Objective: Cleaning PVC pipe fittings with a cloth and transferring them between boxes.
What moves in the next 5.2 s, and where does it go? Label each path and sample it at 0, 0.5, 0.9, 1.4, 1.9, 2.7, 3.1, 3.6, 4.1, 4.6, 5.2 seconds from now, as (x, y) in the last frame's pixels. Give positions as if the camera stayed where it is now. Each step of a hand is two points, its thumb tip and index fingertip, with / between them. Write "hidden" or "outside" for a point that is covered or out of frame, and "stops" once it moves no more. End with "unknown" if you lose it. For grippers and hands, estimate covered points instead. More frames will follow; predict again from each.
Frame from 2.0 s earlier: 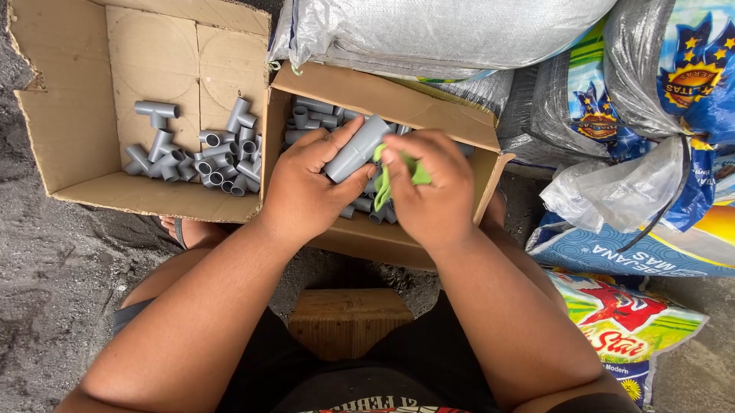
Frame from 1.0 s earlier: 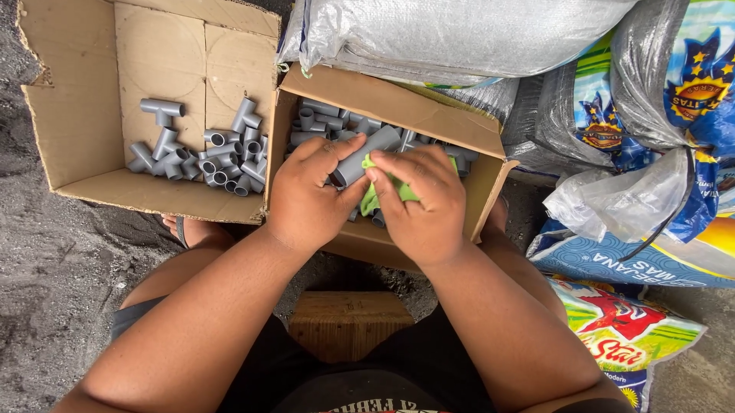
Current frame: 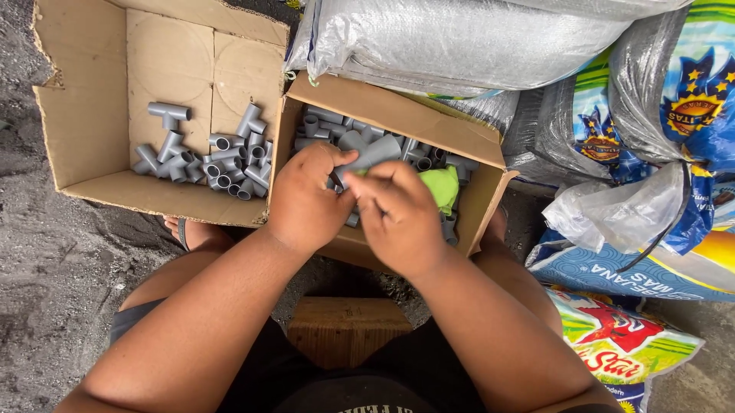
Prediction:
green cloth: (435, 187) (396, 184) (388, 190) (397, 190) (390, 187) (406, 183) (411, 200) (410, 180) (441, 189) (426, 183) (434, 187)
gray PVC tee fitting: (367, 156) (365, 159) (364, 167) (366, 170) (365, 168) (373, 196) (387, 184) (363, 138) (351, 143) (364, 146) (345, 135)
left hand: (357, 173)/(349, 157) (356, 171)/(350, 163) (357, 167)/(355, 172) (351, 171)/(349, 177) (350, 172)/(349, 172) (380, 202)/(368, 182) (398, 201)/(377, 185) (363, 153)/(360, 144) (352, 153)/(346, 139) (375, 157)/(355, 131) (365, 146)/(351, 137)
right hand: (361, 185)/(345, 176) (378, 166)/(374, 152) (389, 167)/(383, 150) (385, 171)/(384, 157) (386, 169)/(379, 166) (370, 173)/(379, 171) (441, 150)/(427, 175) (442, 150)/(433, 112) (380, 167)/(372, 138) (369, 190)/(406, 130) (346, 206)/(366, 140)

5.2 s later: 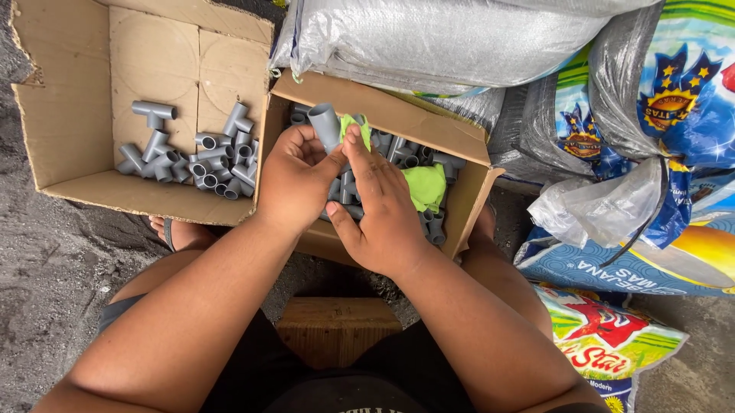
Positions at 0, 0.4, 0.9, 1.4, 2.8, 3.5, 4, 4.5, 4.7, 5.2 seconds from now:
green cloth: (418, 184) (388, 173) (380, 179) (407, 183) (378, 169) (375, 174) (378, 177) (385, 178) (373, 177) (362, 179)
gray PVC tee fitting: (331, 133) (337, 135) (342, 135) (332, 135) (336, 147) (358, 144) (353, 142) (352, 138) (348, 151) (342, 149)
left hand: (350, 143)/(336, 135) (349, 147)/(338, 137) (354, 150)/(345, 139) (346, 143)/(333, 140) (346, 150)/(327, 152) (358, 165)/(355, 134) (345, 154)/(345, 124) (339, 159)/(335, 124) (352, 172)/(342, 122) (339, 167)/(334, 122)
right hand: (331, 203)/(350, 137) (367, 158)/(363, 143) (369, 166)/(389, 149) (365, 179)/(363, 151) (389, 154)/(393, 144) (386, 163)/(367, 151) (362, 171)/(356, 148) (363, 178)/(352, 151) (376, 157)/(372, 136) (361, 163)/(353, 151)

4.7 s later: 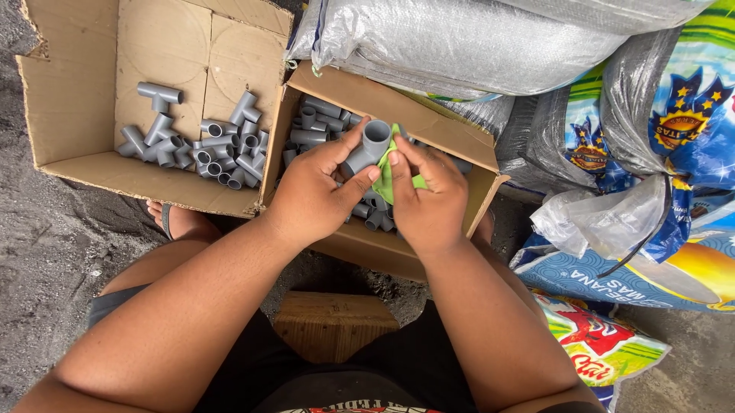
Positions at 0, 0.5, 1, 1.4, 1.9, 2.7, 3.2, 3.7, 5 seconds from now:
green cloth: (393, 174) (383, 176) (389, 175) (396, 184) (396, 185) (368, 183) (383, 182) (393, 181) (359, 154)
gray PVC tee fitting: (369, 147) (362, 145) (369, 149) (379, 160) (372, 156) (337, 140) (349, 147) (364, 141) (351, 135)
left hand: (371, 168)/(364, 117) (358, 162)/(356, 117) (364, 162)/(374, 125) (368, 170)/(392, 144) (373, 167)/(362, 142) (338, 137)/(333, 117) (357, 155)/(342, 135) (362, 155)/(349, 146) (336, 144)/(364, 126)
right hand: (397, 154)/(395, 133) (383, 160)/(377, 147) (393, 158)/(392, 151) (402, 164)/(402, 147) (412, 159)/(408, 143) (372, 165)/(369, 149) (378, 162)/(372, 144) (380, 164)/(378, 143) (361, 145)/(347, 137)

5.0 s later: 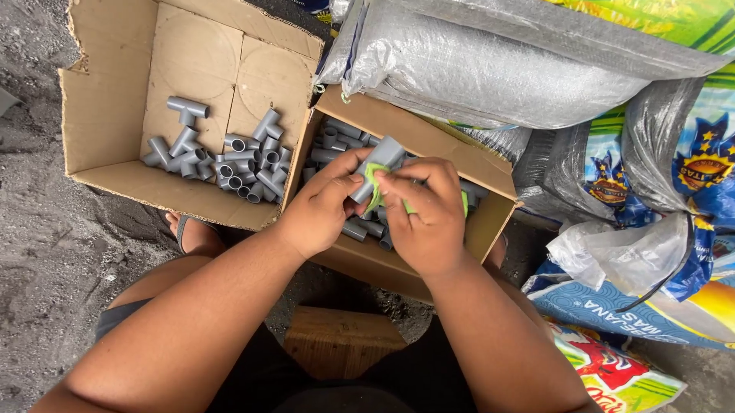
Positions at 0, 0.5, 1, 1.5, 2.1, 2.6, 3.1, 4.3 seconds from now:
green cloth: (387, 189) (422, 222) (436, 223) (428, 218) (433, 219) (439, 225) (423, 224) (420, 216)
gray PVC tee fitting: (377, 166) (385, 185) (404, 200) (382, 188) (356, 171) (370, 173) (396, 183) (340, 172)
left hand: (362, 176)/(388, 158) (393, 196)/(397, 179) (411, 211)/(408, 182) (391, 201)/(387, 172) (359, 184)/(358, 157) (371, 189)/(367, 174) (397, 202)/(381, 174) (322, 160)/(330, 201)
right hand: (388, 180)/(376, 172) (407, 203)/(407, 195) (426, 206)/(427, 197) (409, 200)/(409, 190) (377, 192)/(371, 176) (386, 206)/(385, 194) (412, 202)/(412, 192) (355, 183)/(347, 169)

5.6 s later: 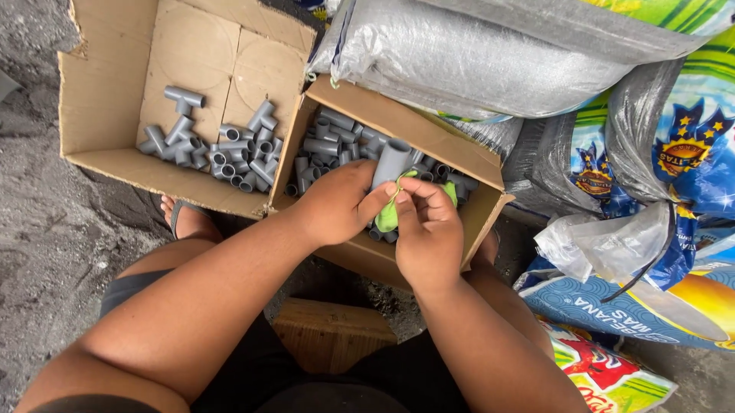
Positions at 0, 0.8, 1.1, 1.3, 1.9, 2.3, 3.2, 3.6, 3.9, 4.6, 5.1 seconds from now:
green cloth: (396, 208) (411, 211) (406, 198) (389, 197) (373, 191) (381, 193) (402, 207) (393, 209) (392, 211) (400, 198) (371, 204)
gray PVC tee fitting: (390, 168) (392, 189) (376, 185) (360, 175) (320, 166) (341, 163) (405, 168) (397, 161) (393, 174) (323, 150) (256, 119)
left hand: (395, 182)/(385, 186) (398, 206)/(377, 208) (381, 197)/(362, 193) (366, 192)/(347, 185) (336, 175)/(308, 176) (326, 146)/(345, 193) (395, 173)/(394, 204) (381, 163)/(389, 192) (384, 181)/(381, 207) (312, 157)/(312, 187) (262, 127)/(274, 154)
right hand: (404, 194)/(404, 180) (413, 194)/(416, 194) (392, 187)/(391, 184) (382, 178)/(379, 173) (350, 169)/(346, 159) (354, 178)/(348, 172) (413, 194)/(436, 194) (404, 194)/(426, 199) (410, 185)/(424, 185) (336, 175)/(354, 169) (335, 179)/(351, 176)

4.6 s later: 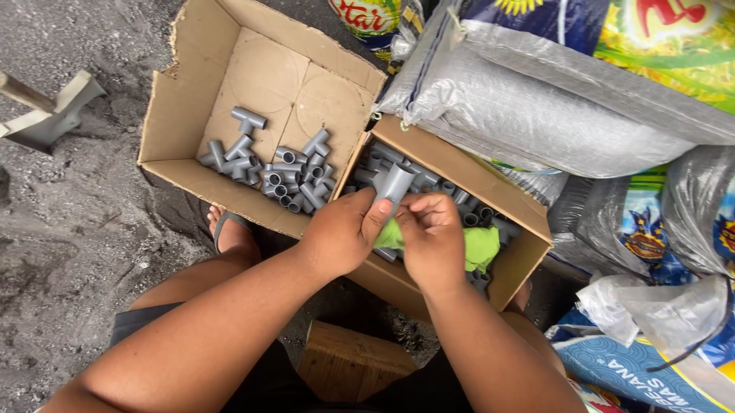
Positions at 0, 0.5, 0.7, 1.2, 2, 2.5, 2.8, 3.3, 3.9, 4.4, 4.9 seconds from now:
green cloth: (459, 243) (429, 245) (420, 238) (479, 255) (520, 277) (496, 268) (467, 266) (439, 266) (438, 243) (425, 229) (458, 249)
gray PVC tee fitting: (393, 189) (329, 152) (296, 165) hidden hidden hidden hidden hidden hidden hidden hidden
gray PVC tee fitting: hidden hidden hidden hidden hidden (418, 211) (445, 212) (433, 218) (435, 195) (418, 183) (397, 182)
left hand: (385, 196)/(375, 222) (336, 160)/(337, 184) (317, 171)/(316, 185) (408, 238)/(401, 224) (401, 254)/(401, 233) (428, 221)/(406, 214) (451, 226)/(425, 207) (438, 232)/(432, 231) (447, 200)/(430, 209) (425, 184)/(416, 198) (390, 176)/(388, 194)
right hand: (398, 212)/(418, 210) (396, 216)/(413, 215) (430, 210)/(447, 208) (525, 222)/(541, 224) (591, 257)/(610, 263) (540, 239)/(555, 240) (498, 235)/(507, 233) (452, 242)/(456, 247) (452, 211)/(461, 195) (428, 212)/(434, 206) (392, 215)/(392, 199)

